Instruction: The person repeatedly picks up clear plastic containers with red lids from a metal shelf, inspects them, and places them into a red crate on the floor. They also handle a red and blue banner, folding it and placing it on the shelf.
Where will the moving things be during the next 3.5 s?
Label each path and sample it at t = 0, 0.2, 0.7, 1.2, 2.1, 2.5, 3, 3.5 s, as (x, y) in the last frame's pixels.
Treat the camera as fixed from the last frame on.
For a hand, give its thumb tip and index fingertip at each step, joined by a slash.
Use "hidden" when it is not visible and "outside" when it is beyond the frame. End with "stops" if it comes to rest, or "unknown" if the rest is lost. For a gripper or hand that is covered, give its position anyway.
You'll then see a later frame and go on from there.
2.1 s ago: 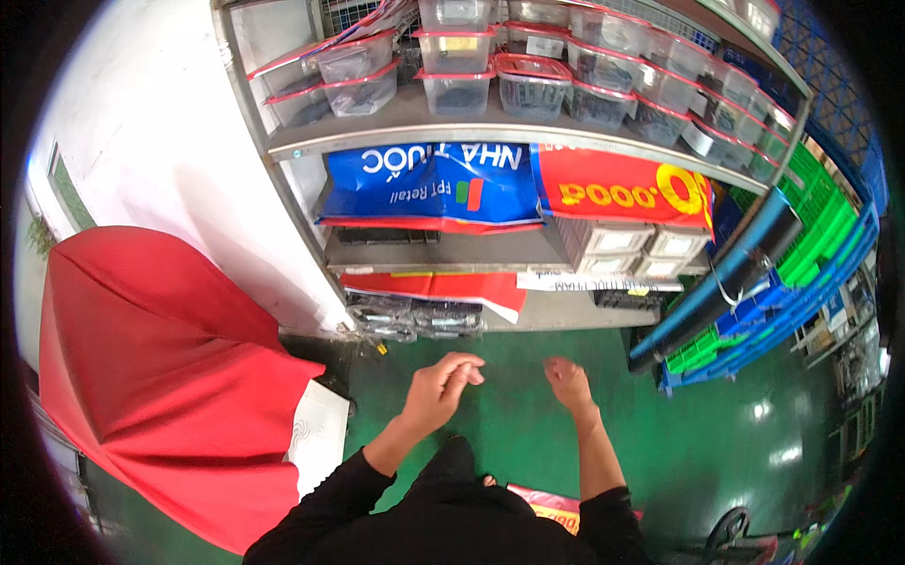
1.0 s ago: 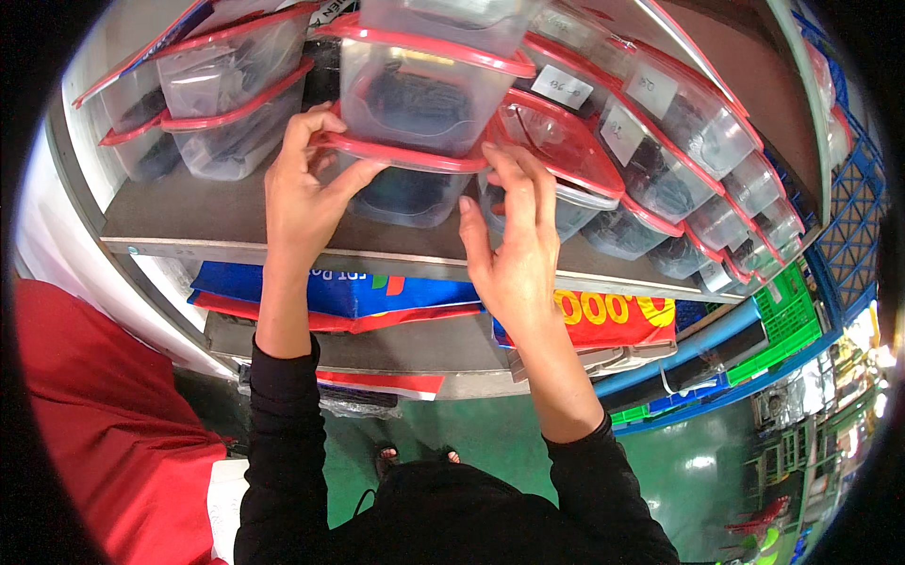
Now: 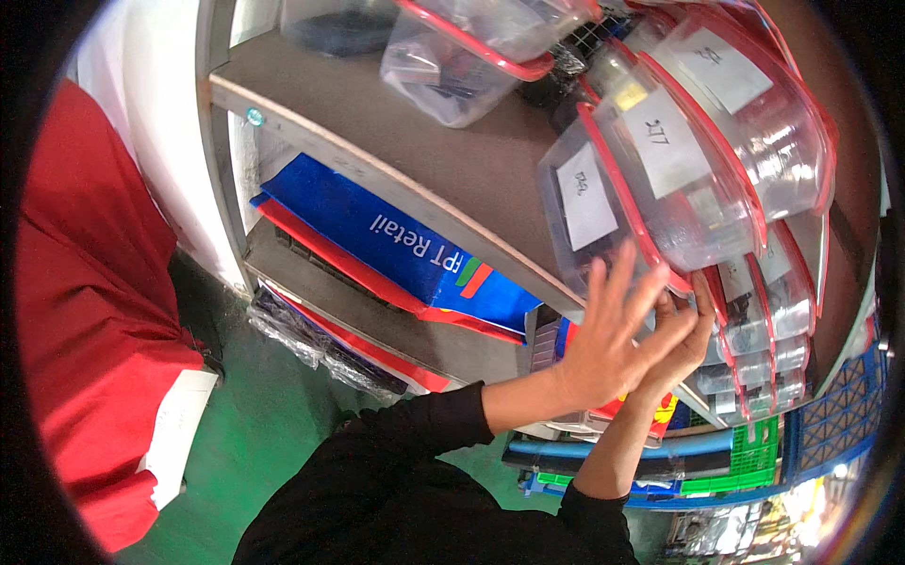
stack of three red-lidded containers (254, 277, 048): (679, 177) (680, 165) (682, 153) (680, 158) (679, 184) stops
left hand: (667, 341)/(689, 314) (662, 364)/(692, 341) (660, 366)/(706, 341) (651, 365)/(696, 339) (633, 329)/(666, 293) (684, 327)/(713, 297) (687, 306)/(702, 293) (681, 323)/(701, 309)
right hand: (667, 298)/(697, 276) (663, 296)/(696, 273) (671, 299)/(697, 275) (663, 300)/(691, 274) (665, 323)/(707, 309) (688, 336)/(741, 356) (688, 315)/(738, 353) (688, 315)/(740, 354)

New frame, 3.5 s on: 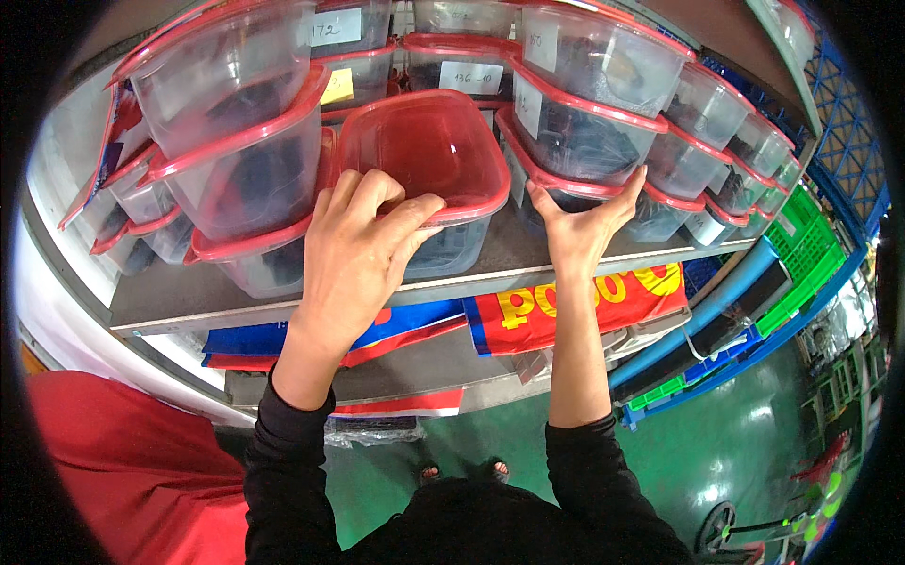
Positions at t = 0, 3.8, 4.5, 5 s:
red printed KHAI TRUONG banner: (116, 138) outside outside outside
left hand: (430, 236)/(434, 203) (650, 555)/(648, 530) outside (564, 528)/(568, 523)

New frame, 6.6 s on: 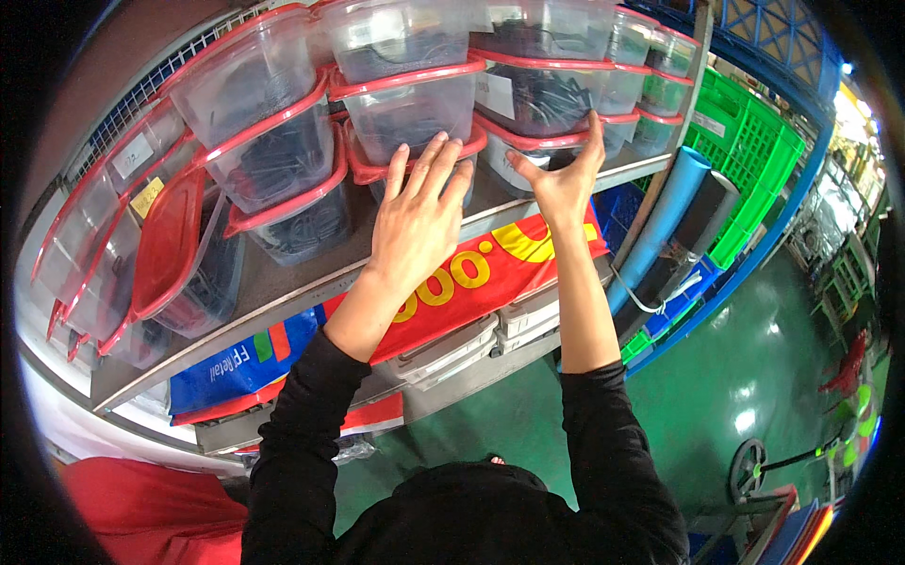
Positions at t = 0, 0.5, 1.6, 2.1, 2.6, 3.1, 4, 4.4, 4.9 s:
stack of three red-lidded containers (130, 088): (540, 96) (572, 111) (675, 353) hidden hidden hidden hidden hidden hidden
left hand: (458, 202)/(469, 165) (494, 205)/(498, 165) (561, 293)/(596, 275) outside unknown
right hand: (513, 158)/(598, 115) (562, 187)/(644, 141) (642, 463)/(758, 395) unknown

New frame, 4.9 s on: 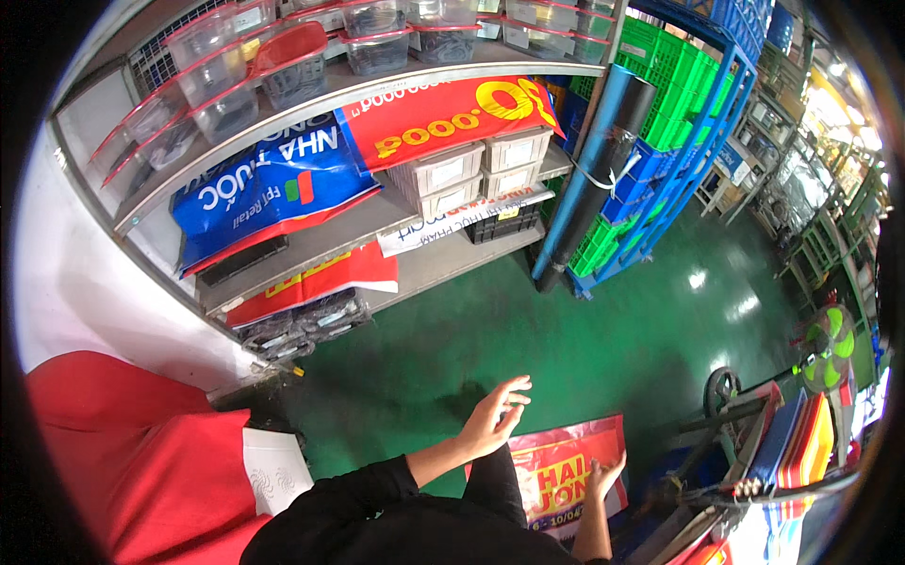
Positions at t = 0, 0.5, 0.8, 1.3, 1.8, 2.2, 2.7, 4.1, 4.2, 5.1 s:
stack of three red-lidded containers (047, 091, 265): (540, 21) (540, 21) (544, 16) (549, 19) (563, 26) (571, 35) (626, 77) hidden hidden hidden
left hand: (517, 405)/(521, 377) (467, 206)/(460, 187) (486, 161)/(482, 146) (515, 108)/(521, 98) (517, 35)/(507, 30) (517, 19)/(527, 28) (565, 37)/(579, 46) unknown
right hand: (595, 463)/(624, 452) (566, 89)/(600, 70) (532, 50)/(581, 34) (539, 49)/(580, 34) (564, 59)/(596, 42) (583, 69)/(600, 47) (629, 112)/(647, 104) unknown

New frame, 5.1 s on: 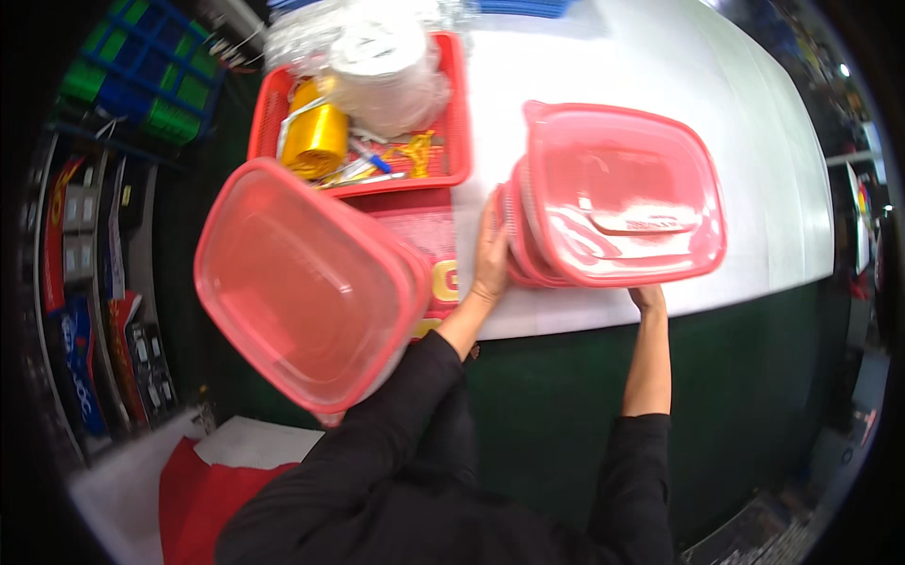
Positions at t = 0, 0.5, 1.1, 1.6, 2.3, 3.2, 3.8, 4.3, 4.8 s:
stack of three red-lidded containers (047, 091, 265): (611, 201) (442, 226) hidden hidden hidden hidden hidden hidden hidden
left hand: (504, 224)/(500, 194) (333, 407)/(348, 409) (117, 267)/(121, 257) (71, 250)/(72, 245) (68, 203)/(71, 198) (55, 194)/(56, 189) (53, 192)/(53, 187) (52, 185)/(53, 180) (57, 181)/(57, 176)
right hand: (617, 264)/(621, 245) (635, 360)/(673, 359) (312, 279)/(321, 280) (104, 149)/(102, 140) unknown

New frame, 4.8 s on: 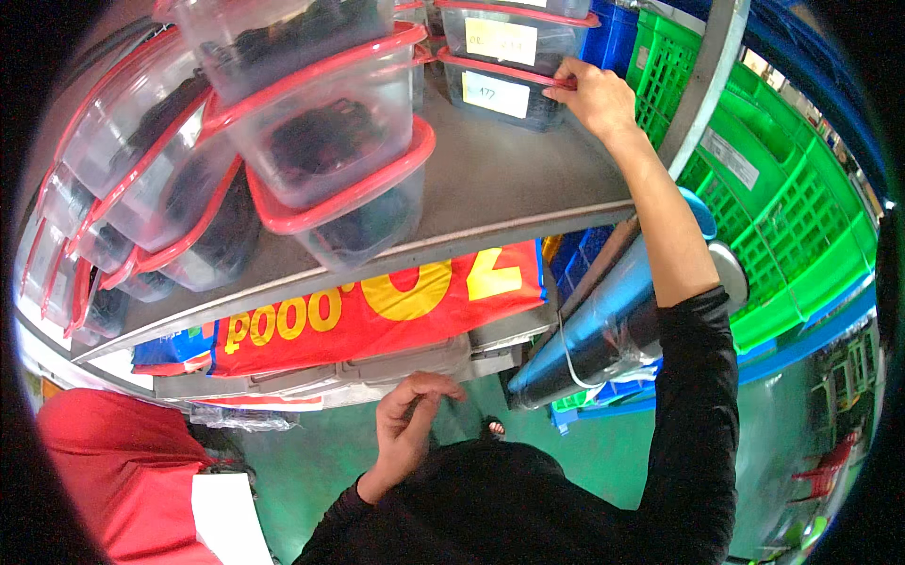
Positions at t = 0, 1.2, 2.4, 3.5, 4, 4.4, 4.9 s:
stack of three red-lidded containers (123, 177): (506, 49) (557, 84) (420, 69) (396, 79) (382, 88) (384, 96) (385, 98)
stack of three red-lidded containers (045, yellow label 242): hidden hidden (596, 34) (475, 15) (468, 20) stops
left hand: (432, 393)/(450, 391) (389, 404)/(406, 403) (458, 223)/(457, 182) (478, 240)/(458, 209) (461, 240)/(456, 210) (452, 238)/(460, 218) (448, 234)/(457, 215)
right hand: (547, 91)/(565, 81) (578, 200)/(664, 135) (577, 210)/(571, 165) (504, 53)/(510, 31) (498, 45)/(508, 34) (499, 45)/(509, 39) (500, 43)/(523, 33)

